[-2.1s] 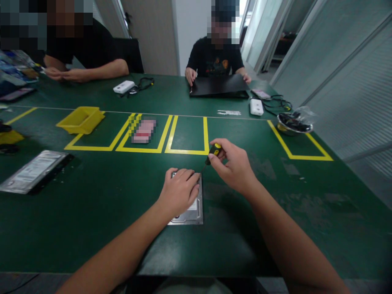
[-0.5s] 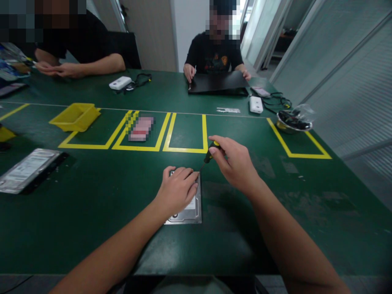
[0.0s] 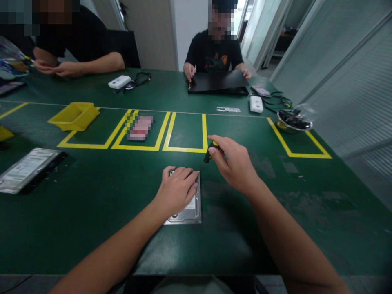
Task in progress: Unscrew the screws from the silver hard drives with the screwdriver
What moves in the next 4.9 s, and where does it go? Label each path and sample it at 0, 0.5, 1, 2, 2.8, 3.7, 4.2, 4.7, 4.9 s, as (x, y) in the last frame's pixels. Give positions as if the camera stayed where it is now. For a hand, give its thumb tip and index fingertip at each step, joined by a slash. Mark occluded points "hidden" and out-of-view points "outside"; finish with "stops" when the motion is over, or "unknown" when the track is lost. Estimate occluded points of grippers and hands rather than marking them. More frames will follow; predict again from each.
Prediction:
right hand: (212, 149)/(206, 139) (209, 154)/(203, 147) (210, 156)/(200, 150) (207, 157)/(203, 148) (207, 161)/(201, 157) (207, 158)/(204, 149) (206, 158)/(206, 153) (206, 157)/(205, 153) (209, 155)/(204, 150)

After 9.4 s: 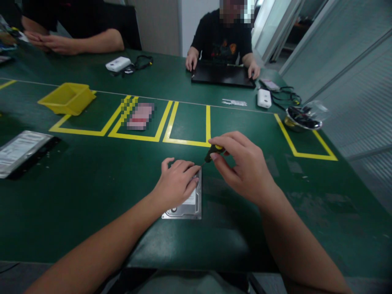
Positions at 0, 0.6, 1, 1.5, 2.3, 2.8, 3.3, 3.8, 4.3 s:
black and yellow screwdriver: (211, 154) (224, 156) (231, 165) (239, 172) (258, 182) (250, 178) (251, 169) (252, 164) (253, 164)
silver hard drive: (185, 194) (185, 194) (185, 194) (185, 194) (184, 191) (184, 189) (191, 188) (195, 185) (196, 185)
left hand: (196, 177)/(201, 169) (196, 177)/(201, 169) (196, 178)/(200, 169) (195, 179)/(196, 168) (181, 189)/(180, 160) (172, 190)/(176, 168) (178, 189)/(180, 166) (183, 186)/(184, 164) (184, 187)/(183, 165)
right hand: (216, 155)/(208, 145) (225, 160)/(215, 144) (226, 171)/(213, 149) (232, 178)/(225, 161) (254, 202)/(252, 186) (254, 202)/(250, 185) (249, 189)/(250, 174) (253, 182)/(253, 170) (252, 182)/(256, 167)

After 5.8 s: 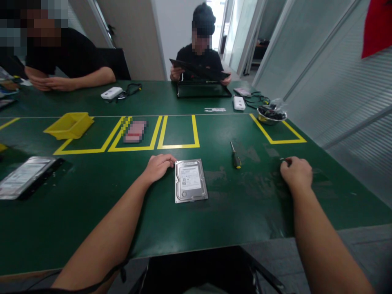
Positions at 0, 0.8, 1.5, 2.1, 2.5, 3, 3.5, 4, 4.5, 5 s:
small screw: hidden (280, 159) hidden hidden hidden (194, 173) (194, 172) (192, 170) (183, 166) hidden
left hand: (169, 163)/(176, 164) (170, 163)/(176, 164) (171, 162)/(176, 164) (170, 162)/(176, 163) (169, 157)/(172, 156) (192, 178)/(193, 173) (191, 177)/(194, 173) (189, 174)/(192, 171) (182, 165)/(182, 166) (161, 152)/(161, 153)
right hand: (284, 162)/(285, 161) (279, 161)/(283, 158) (279, 152)/(279, 153) (185, 177)/(186, 180) (195, 174)/(194, 177) (195, 172)/(196, 178) (195, 172)/(195, 178) (195, 173)/(190, 174) (189, 183)/(184, 174) (183, 204)/(186, 191)

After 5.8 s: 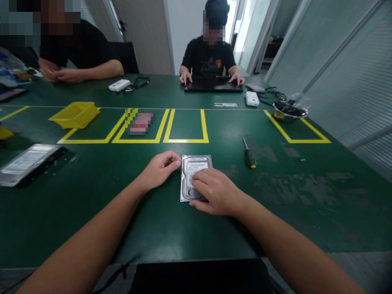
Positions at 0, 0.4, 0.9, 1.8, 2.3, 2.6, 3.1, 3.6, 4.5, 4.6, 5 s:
black and yellow screwdriver: (249, 156) (249, 156) (249, 156) (249, 156) (249, 156) (249, 156) (249, 156) (249, 156) (244, 149) stops
left hand: (182, 163)/(181, 164) (181, 170)/(183, 172) (181, 173)/(184, 175) (183, 174)/(185, 175) (183, 175)/(184, 176) stops
right hand: (191, 203)/(194, 190) (189, 203)/(194, 189) (190, 202)/(194, 189) (190, 203)/(193, 189) (190, 202)/(193, 189) (193, 191)/(195, 186) (201, 176)/(203, 174) (224, 163)/(227, 161) (236, 158)/(239, 158) (239, 157)/(243, 156) (244, 156)/(248, 152)

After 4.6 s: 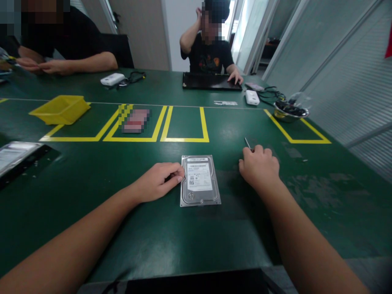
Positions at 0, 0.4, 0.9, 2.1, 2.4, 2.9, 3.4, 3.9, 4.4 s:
black and yellow screwdriver: (250, 149) (248, 149) (244, 145) (222, 148) (223, 148) (219, 149) (217, 150) (214, 152) (213, 153)
right hand: (243, 158)/(247, 156) (248, 157)/(251, 153) (244, 151)/(244, 145) (226, 156)/(221, 153) (226, 155)/(222, 151) (225, 157)/(219, 155) (223, 159)/(217, 156) (221, 161)/(215, 159) (220, 162)/(214, 160)

